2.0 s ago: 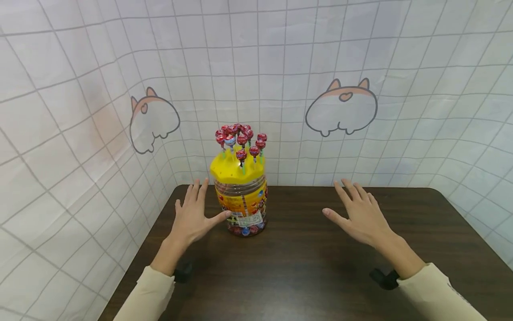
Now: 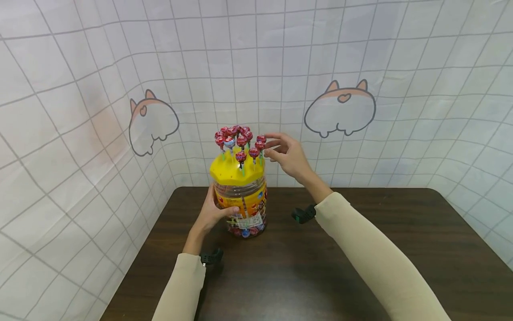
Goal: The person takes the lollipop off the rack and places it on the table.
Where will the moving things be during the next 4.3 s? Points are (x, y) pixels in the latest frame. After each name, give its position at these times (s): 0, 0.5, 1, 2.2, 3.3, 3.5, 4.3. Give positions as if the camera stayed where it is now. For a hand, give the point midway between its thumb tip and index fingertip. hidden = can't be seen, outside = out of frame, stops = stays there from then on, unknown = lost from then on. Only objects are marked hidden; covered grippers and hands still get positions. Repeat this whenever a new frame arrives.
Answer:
red lollipop with green stick: (261, 139) (261, 139) (261, 138) (291, 165) (295, 189) (295, 191) (290, 200)
right hand: (263, 143) (260, 144) (261, 142) (288, 166) (292, 191) (292, 192) (288, 200)

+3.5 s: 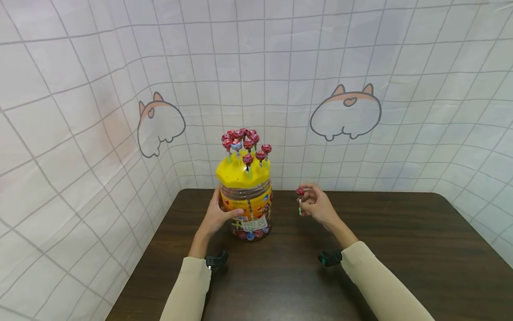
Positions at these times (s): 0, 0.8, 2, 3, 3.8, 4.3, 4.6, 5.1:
red lollipop with green stick: (301, 193) (295, 202) (294, 202) (291, 202) (288, 203) stops
right hand: (297, 195) (293, 202) (291, 202) (288, 202) (287, 203) (288, 190) (280, 167) (267, 152)

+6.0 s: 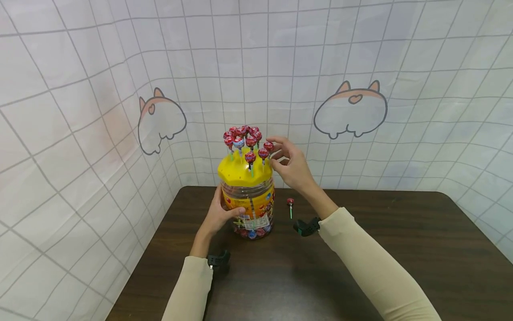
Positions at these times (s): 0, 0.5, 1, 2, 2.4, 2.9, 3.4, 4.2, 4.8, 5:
red lollipop with green stick: (269, 147) (269, 148) (271, 141) (285, 151) (290, 164) (297, 180) (301, 192) (302, 201) stops
right hand: (267, 150) (267, 150) (268, 144) (282, 155) (287, 167) (293, 182) (299, 193) (299, 202) stops

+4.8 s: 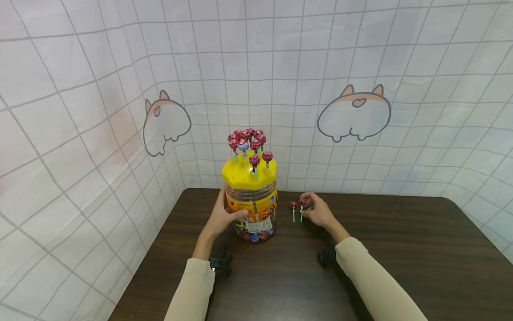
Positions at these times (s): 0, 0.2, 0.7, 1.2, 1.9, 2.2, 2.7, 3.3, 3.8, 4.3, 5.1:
red lollipop with yellow stick: (268, 158) (268, 158) (268, 158) (268, 158) (268, 158) (268, 158) (268, 158) (266, 158) (268, 154) (275, 145) (292, 154)
right hand: (299, 204) (299, 204) (299, 204) (299, 205) (298, 204) (299, 201) (285, 165) (266, 159) (266, 156) (273, 148) (288, 156)

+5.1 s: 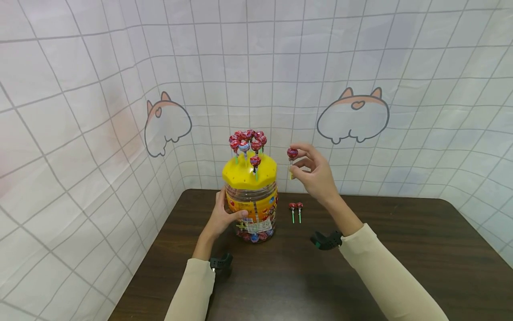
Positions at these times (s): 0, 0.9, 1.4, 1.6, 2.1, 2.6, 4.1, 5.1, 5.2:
red lollipop with yellow stick: (293, 155) (308, 186) (309, 196) (310, 200) (309, 205) (308, 205) (307, 207) (307, 211) (307, 211)
right hand: (288, 157) (304, 187) (306, 197) (306, 200) (305, 204) (304, 205) (304, 205) (260, 163) (257, 164)

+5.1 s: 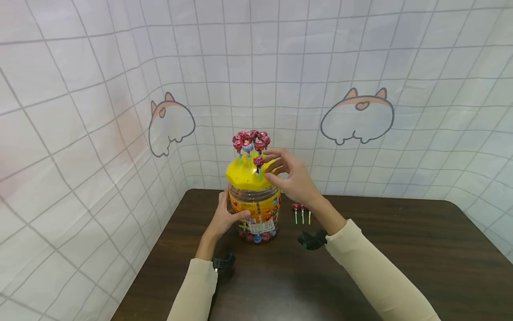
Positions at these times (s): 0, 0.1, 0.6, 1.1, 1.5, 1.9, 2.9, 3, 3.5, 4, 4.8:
red lollipop with green stick: (259, 162) (259, 162) (257, 163) (259, 162) (265, 155) (275, 158) (297, 171) (299, 172) (308, 181) (317, 190) (319, 201)
right hand: (263, 164) (260, 165) (256, 166) (257, 164) (263, 159) (272, 161) (293, 173) (295, 174) (304, 182) (312, 190) (315, 202)

